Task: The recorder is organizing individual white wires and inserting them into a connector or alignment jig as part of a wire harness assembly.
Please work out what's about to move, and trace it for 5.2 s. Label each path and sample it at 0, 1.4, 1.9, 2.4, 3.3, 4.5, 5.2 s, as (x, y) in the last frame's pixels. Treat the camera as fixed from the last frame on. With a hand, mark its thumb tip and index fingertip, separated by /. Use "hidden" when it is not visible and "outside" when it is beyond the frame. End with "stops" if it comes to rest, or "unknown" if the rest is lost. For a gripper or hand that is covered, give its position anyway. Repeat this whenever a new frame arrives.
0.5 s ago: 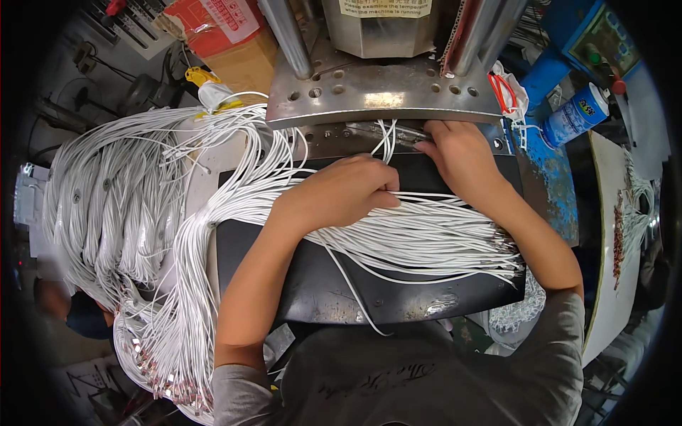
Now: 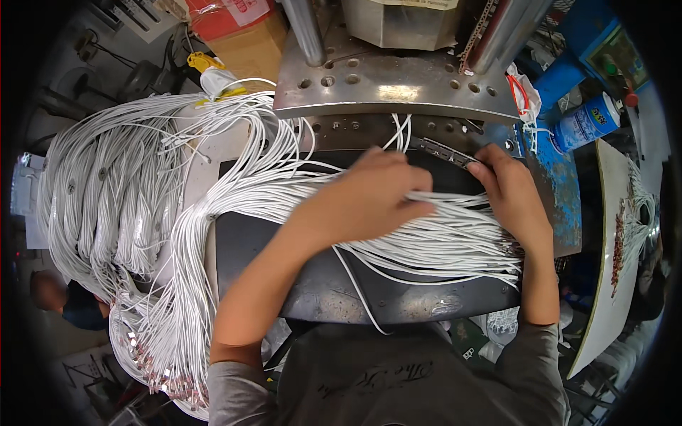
metal alignment jig bar: (449, 153) (434, 147) (439, 141) (441, 143) (451, 141) (449, 138) (475, 158)
bunch of white cables with bare metal plugs: hidden (431, 199) (434, 196) (435, 192) (443, 190) (448, 186) (456, 190)
left hand: (429, 211)/(418, 202) (457, 192)/(452, 201) (461, 187)/(449, 194) (459, 186)/(451, 188) (455, 166)/(457, 174) (440, 154)/(439, 156) (424, 151)/(414, 145)
right hand: (473, 170)/(480, 163) (460, 184)/(458, 171) (469, 157)/(448, 147) (473, 151)/(450, 145) (464, 165)/(458, 142) (476, 158)/(470, 142) (486, 173)/(483, 153)

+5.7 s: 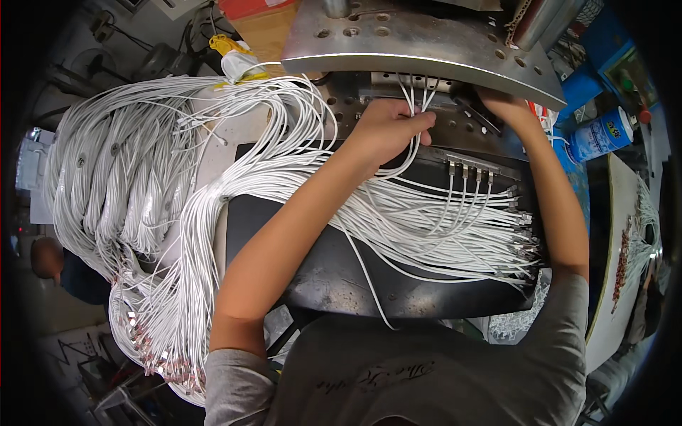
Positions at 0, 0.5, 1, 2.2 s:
metal alignment jig bar: (473, 164) (473, 164) (473, 164) (455, 144)
bunch of white cables with bare metal plugs: (469, 193) (469, 193) (469, 193) (458, 177)
bunch of white cables with molded plugs: (417, 104) (410, 98) (221, 79) hidden
left hand: (435, 116)/(428, 128) (416, 115)/(406, 124) (276, 107)/(273, 93) (474, 216)/(465, 208)
right hand: (469, 83)/(471, 65) (460, 78)/(464, 57) (476, 78)/(477, 63) (493, 154)/(495, 147)

